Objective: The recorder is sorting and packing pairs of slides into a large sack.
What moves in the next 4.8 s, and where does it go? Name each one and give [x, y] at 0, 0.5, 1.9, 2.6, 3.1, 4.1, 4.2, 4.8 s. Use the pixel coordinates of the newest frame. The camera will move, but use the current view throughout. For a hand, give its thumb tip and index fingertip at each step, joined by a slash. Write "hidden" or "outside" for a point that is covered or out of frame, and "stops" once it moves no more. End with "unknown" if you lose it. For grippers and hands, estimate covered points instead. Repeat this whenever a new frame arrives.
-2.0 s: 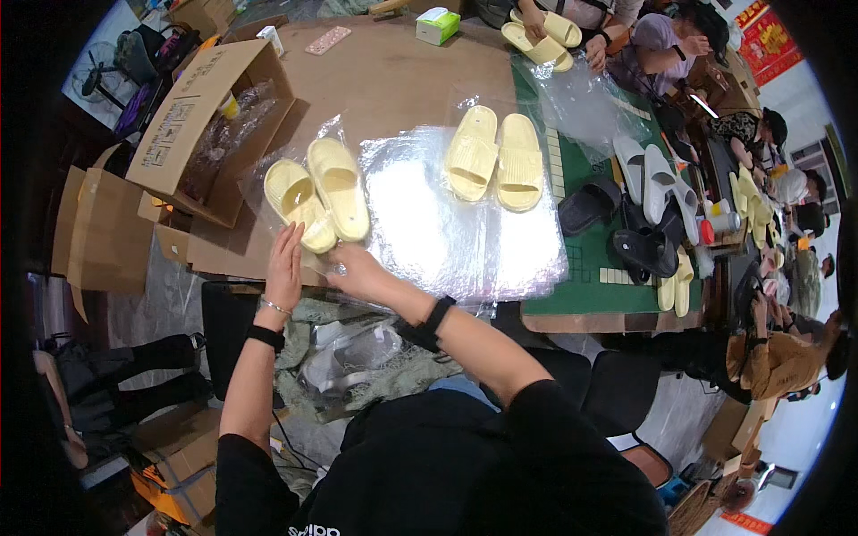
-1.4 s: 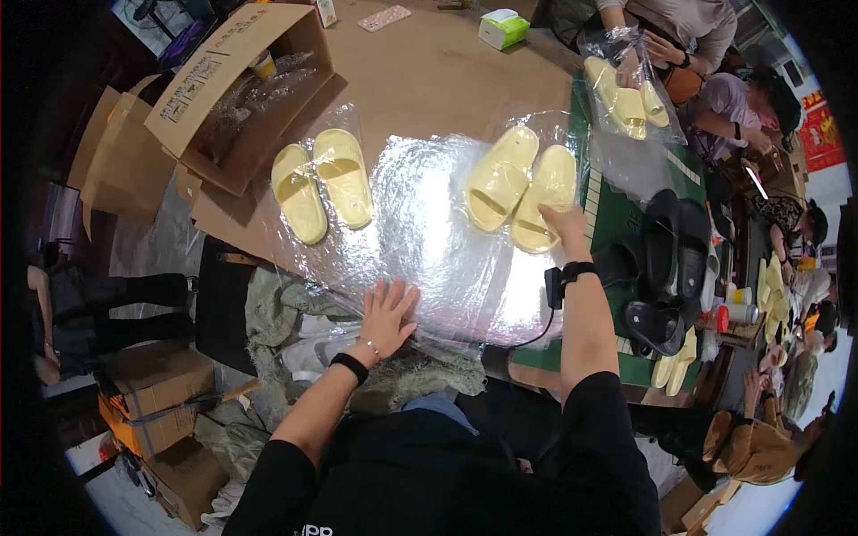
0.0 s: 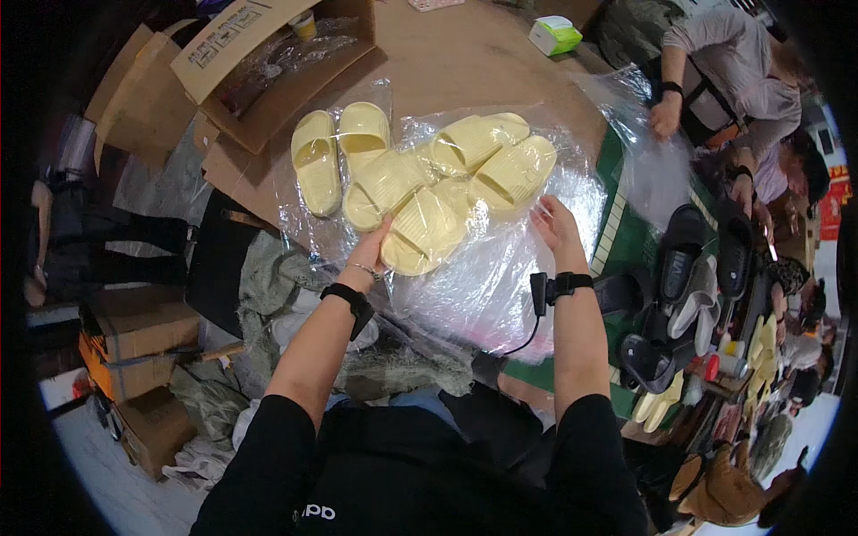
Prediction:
bagged pair of yellow slides: [335, 150] [335, 150] [335, 150] [335, 150] [335, 150] [335, 150] [335, 156] [294, 173]
bagged pair of yellow slides: [406, 210] [421, 235] [346, 306] [364, 324] [381, 319] hidden hidden hidden
bagged pair of yellow slides: [493, 155] [505, 151] [298, 370] [290, 385] [293, 366] stops
large green woven sack: [342, 328] [342, 328] [300, 329] [304, 345] [315, 327] [291, 329] [300, 329] [316, 339]
left hand: [391, 222]/[397, 217] [392, 257]/[400, 248] [311, 405]/[306, 390] [251, 416]/[257, 420] [306, 311]/[305, 287] [250, 254]/[252, 255] [257, 266]/[264, 270] [256, 253]/[264, 250]
right hand: [540, 193]/[537, 197] [537, 166]/[533, 167] [344, 341]/[342, 318] [329, 379]/[319, 366] [417, 318]/[440, 305] [338, 232]/[370, 201] [343, 194]/[384, 152] [323, 232]/[336, 198]

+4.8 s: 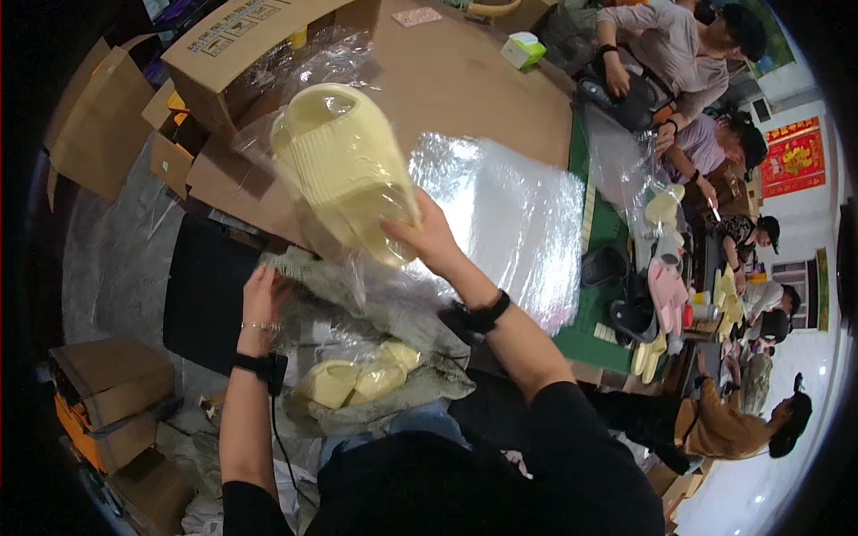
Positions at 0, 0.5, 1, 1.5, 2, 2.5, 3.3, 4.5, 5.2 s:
bagged pair of yellow slides: [346, 167] [336, 381] [345, 371] [391, 362] [391, 362] [391, 362] [391, 362] hidden hidden
large green woven sack: [362, 348] [351, 340] [347, 337] [350, 338] [347, 343] [358, 343] [368, 347] stops
pair of black slides: [635, 319] [635, 319] [635, 319] [635, 319] [635, 319] [635, 319] [635, 319] [620, 322] [617, 321]
left hand: [272, 266]/[280, 263] [272, 242]/[281, 246] [338, 384]/[342, 349] [360, 408]/[355, 384] [389, 455]/[379, 447] [345, 435]/[356, 422] [424, 412]/[417, 400] [448, 374]/[434, 369] [474, 299]/[474, 255]
right hand: [387, 226]/[390, 194] [361, 347]/[366, 331] [455, 368]/[476, 341] [423, 400]/[422, 378] [393, 408]/[385, 391] [439, 460]/[442, 454] [506, 414]/[508, 395] [618, 299]/[626, 302] [616, 302]/[618, 321]

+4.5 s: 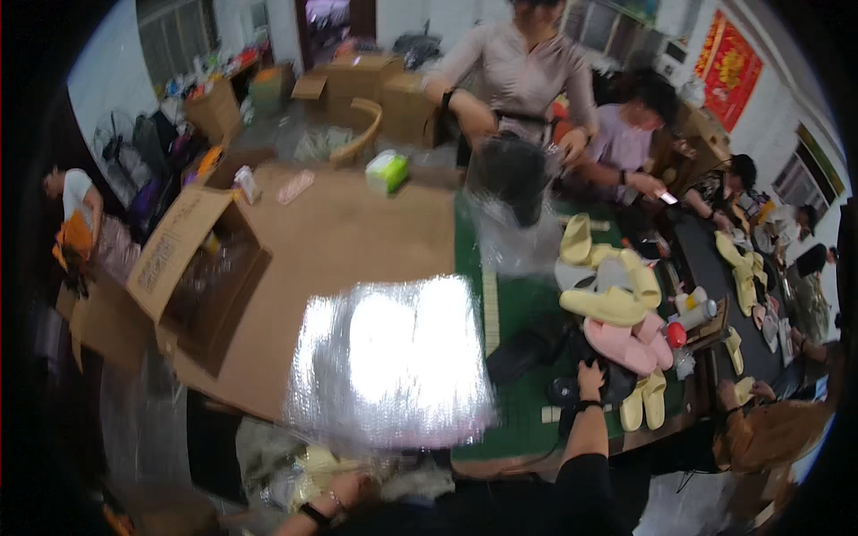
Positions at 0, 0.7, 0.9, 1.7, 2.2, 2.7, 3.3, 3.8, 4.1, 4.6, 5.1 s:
pair of black slides: [590, 385] [583, 387] [585, 386] [529, 417] [529, 407] [529, 407] [541, 407] [602, 423] [633, 414] [532, 388] [481, 386]
left hand: [375, 488]/[368, 484] [387, 422]/[376, 386] [381, 416]/[375, 387] [388, 440]/[377, 400] [368, 392]/[371, 378] [396, 419]/[403, 388] [402, 422]/[423, 401] [407, 417]/[424, 401] [401, 417]/[416, 400] [379, 345]/[414, 341] [441, 431]/[437, 416]
right hand: [579, 362]/[596, 358] [575, 367]/[589, 384] [596, 361]/[599, 376] [535, 403]/[536, 411] [523, 345]/[550, 345] [527, 364]/[533, 360] [536, 387]/[541, 394] [572, 435]/[565, 445] [599, 446]/[607, 445] [558, 437]/[570, 412] [502, 393]/[503, 385]

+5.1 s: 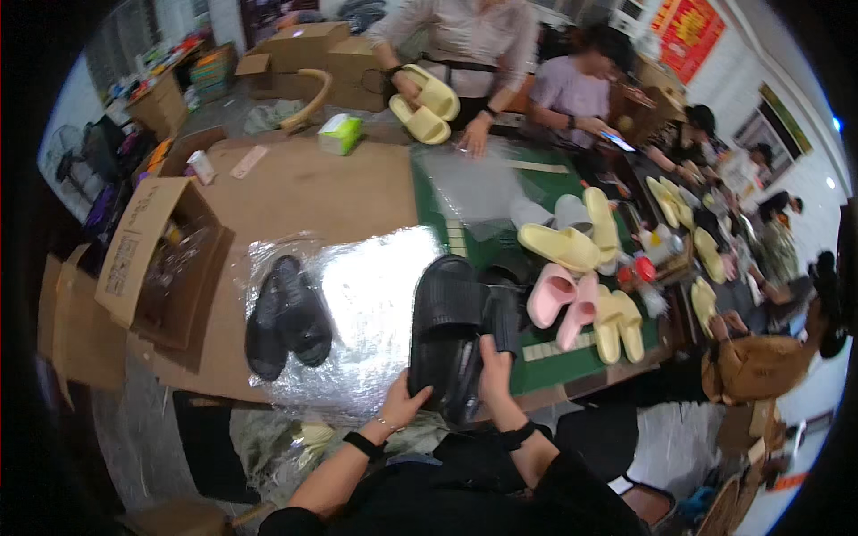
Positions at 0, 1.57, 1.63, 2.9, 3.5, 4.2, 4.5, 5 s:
pair of black slides: [463, 335] [465, 380] [461, 381] [448, 363] [369, 438] [336, 465] [331, 477] [336, 471]
left hand: [431, 387]/[423, 372] [408, 373]/[410, 355] [415, 373]/[417, 355] [330, 463]/[315, 442] [351, 482]/[353, 475] [347, 535]/outside outside [322, 515]/[321, 521]
right hand: [485, 339]/[484, 332] [473, 386]/[471, 382] [470, 383]/[467, 377] [459, 375]/[463, 371] [379, 444]/[370, 428] [338, 477]/[332, 471] [347, 493]/[342, 487] [403, 490]/[405, 482]

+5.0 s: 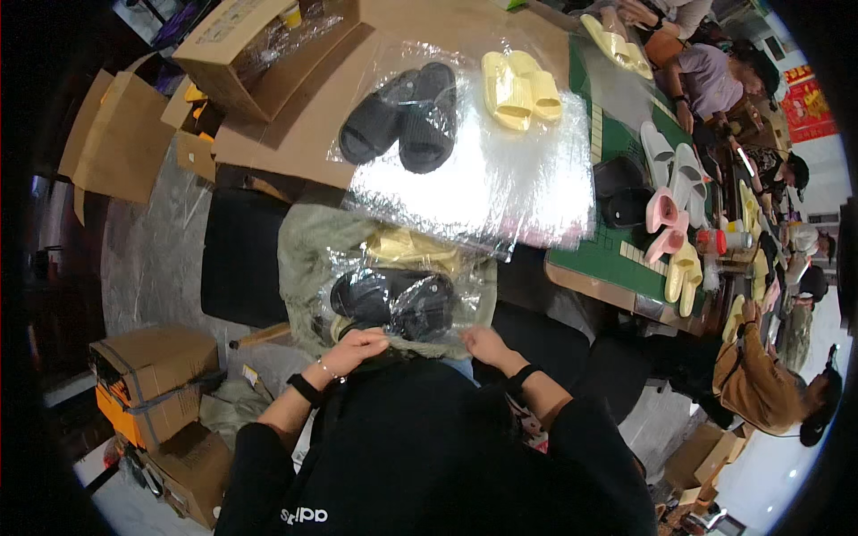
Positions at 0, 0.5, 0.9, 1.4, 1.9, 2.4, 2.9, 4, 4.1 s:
large green woven sack: [386, 281] [379, 284] [385, 284] [421, 280] [421, 271] [420, 254] [391, 243] [343, 242] [326, 253]
bagged pair of yellow slides: [617, 46] [617, 46] [617, 46] [617, 46] [617, 46] [539, 97] [540, 109] [337, 242] [315, 259]
left hand: [388, 343]/[379, 353] [394, 368]/[401, 368] [382, 366]/[386, 368] [378, 254]/[372, 238] [323, 228]/[307, 216] [326, 220]/[309, 202] [301, 222]/[305, 196] [285, 204]/[294, 162] [274, 226]/[278, 180]
right hand: [462, 344]/[463, 337] [417, 349]/[424, 335] [452, 364]/[459, 353] [557, 284]/[562, 274] [553, 105]/[581, 77] [543, 69]/[555, 58] [557, 80]/[556, 85] [372, 253]/[381, 248] [361, 260]/[367, 253]

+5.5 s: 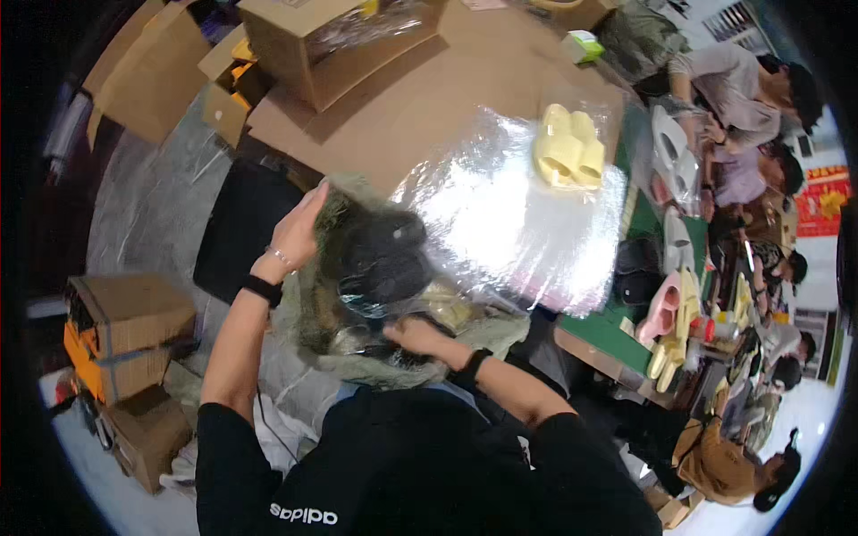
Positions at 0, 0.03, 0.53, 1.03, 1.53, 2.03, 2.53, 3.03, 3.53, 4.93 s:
large green woven sack: [389, 288] [391, 291] [407, 293] [397, 296] [396, 294] [395, 293] [368, 310] [327, 355] [356, 334] [390, 313]
bagged pair of black slides: [383, 261] [383, 262] [367, 280] [367, 280] [367, 280] [367, 280] [367, 280] [367, 280] [367, 280] hidden
bagged pair of yellow slides: [568, 147] [568, 147] [568, 147] [568, 147] [564, 131] [584, 121] [615, 88] [335, 268] [383, 363] [434, 308]
bagged pair of light gray slides: [674, 158] [674, 158] [674, 158] [557, 167] [545, 155] [551, 157] [562, 176] [345, 356] [329, 383] [350, 326]
left hand: [304, 233]/[324, 184] [302, 236]/[323, 187] [316, 257]/[333, 206] [318, 293]/[324, 241] [326, 295]/[330, 245] [325, 271]/[324, 231] [424, 385]/[400, 361] [389, 447]/[375, 445] [390, 434]/[377, 435] [429, 373]/[432, 353]
right hand: [402, 332]/[412, 332] [385, 349]/[400, 345] [549, 232]/[546, 237] [591, 157]/[593, 166] [578, 133]/[580, 137] [595, 124]/[591, 125] [651, 143]/[646, 136] [418, 288]/[443, 238] [431, 396]/[419, 373] [482, 374]/[484, 367]

